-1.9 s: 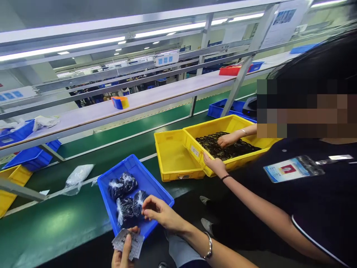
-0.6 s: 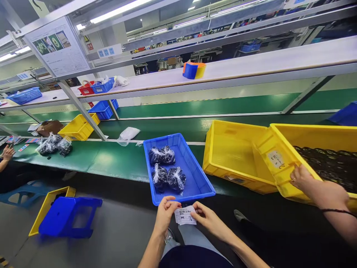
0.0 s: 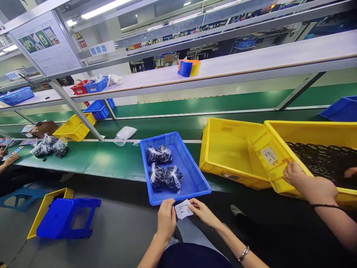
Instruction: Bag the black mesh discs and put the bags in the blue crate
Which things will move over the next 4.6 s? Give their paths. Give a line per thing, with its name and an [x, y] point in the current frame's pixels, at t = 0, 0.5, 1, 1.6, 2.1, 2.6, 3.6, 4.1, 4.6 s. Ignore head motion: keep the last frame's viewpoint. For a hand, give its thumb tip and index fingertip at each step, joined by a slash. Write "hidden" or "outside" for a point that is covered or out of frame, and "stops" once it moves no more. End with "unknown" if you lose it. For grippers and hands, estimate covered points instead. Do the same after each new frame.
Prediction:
blue crate of bagged discs: [171, 167] [171, 167] [171, 167] [171, 167] [171, 167] [171, 167] [171, 167] [171, 167] [160, 140]
crumpled clear plastic bag: [136, 143] [136, 143] [136, 143] [136, 143] [142, 138] [151, 132] [200, 156] stops
left hand: [173, 207]/[177, 201] [183, 213]/[186, 201] [174, 194]/[173, 187] [138, 141]/[135, 140] unknown
right hand: [186, 204]/[187, 207] [185, 203]/[187, 208] [196, 208]/[196, 212] [223, 199]/[222, 207] unknown

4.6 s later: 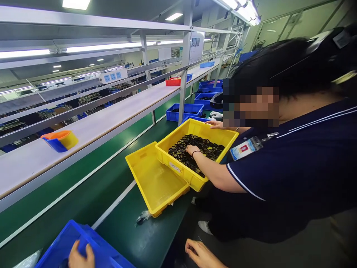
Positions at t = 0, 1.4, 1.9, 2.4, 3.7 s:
empty yellow crate: [155, 179] [149, 189] [127, 191] [118, 189] [110, 194]
blue crate of bagged discs: [84, 253] outside stops
crumpled clear plastic bag: [143, 217] [143, 217] [143, 217] [143, 217] outside
yellow crate of black mesh discs: [195, 151] [197, 149] [194, 152] [190, 154] [171, 172]
left hand: [94, 232]/[88, 230] [128, 211]/[127, 211] [107, 222]/[107, 224] [93, 223]/[93, 224] [66, 232]/[67, 229]
right hand: [187, 247]/[188, 256] [182, 164]/[174, 166] [185, 167]/[176, 167] [184, 163]/[175, 165] outside

